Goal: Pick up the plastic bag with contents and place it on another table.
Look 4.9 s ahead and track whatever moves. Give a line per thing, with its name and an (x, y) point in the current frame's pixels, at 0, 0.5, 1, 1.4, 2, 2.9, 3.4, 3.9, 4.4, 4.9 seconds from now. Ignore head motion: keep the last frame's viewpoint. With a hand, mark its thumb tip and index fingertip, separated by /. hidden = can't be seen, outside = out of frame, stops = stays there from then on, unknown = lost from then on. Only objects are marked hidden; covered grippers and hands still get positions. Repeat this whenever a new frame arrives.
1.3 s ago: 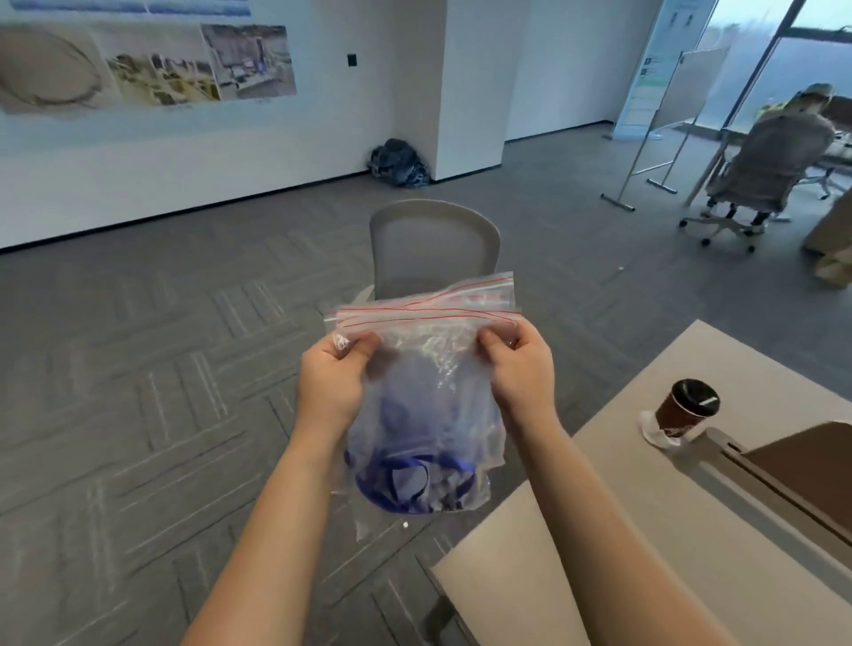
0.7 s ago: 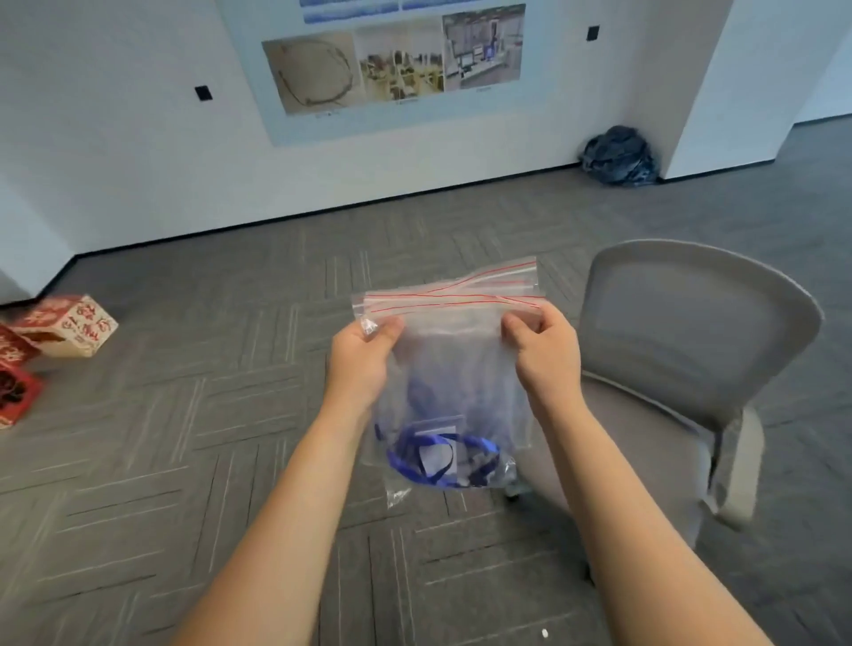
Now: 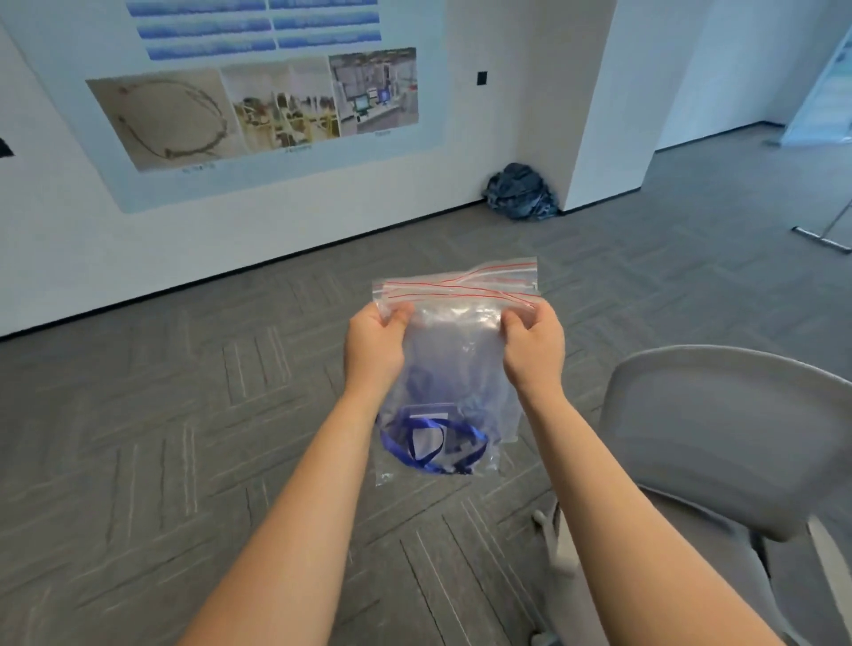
clear zip bags with blue lanyards: (449, 370) (498, 244) (566, 199) (662, 179) outside outside outside outside outside hidden
left hand: (408, 300)/(414, 301) (475, 204)/(479, 205) (557, 165)/(560, 170) (663, 153)/(656, 160) outside outside outside unknown
right hand: (510, 311)/(507, 304) (541, 209)/(538, 203) (611, 173)/(610, 173) (713, 167)/(709, 171) outside outside outside outside unknown

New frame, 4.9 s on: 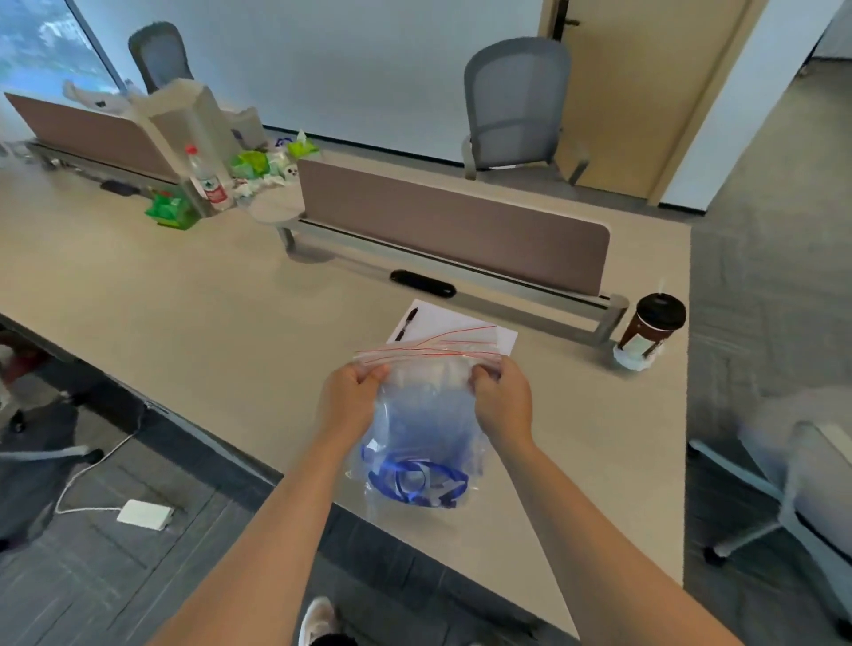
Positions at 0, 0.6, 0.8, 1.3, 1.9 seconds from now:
clear zip bags with blue lanyards: (426, 422) (362, 408) (363, 419) (411, 403) (419, 399)
left hand: (383, 365)/(377, 390) (351, 345)/(351, 359) (364, 347)/(365, 357) (417, 335)/(406, 344) (421, 355)/(422, 352)
right hand: (480, 366)/(471, 364) (431, 382)/(421, 381) (437, 388)/(431, 389) (475, 367)/(468, 368) (470, 362)/(497, 354)

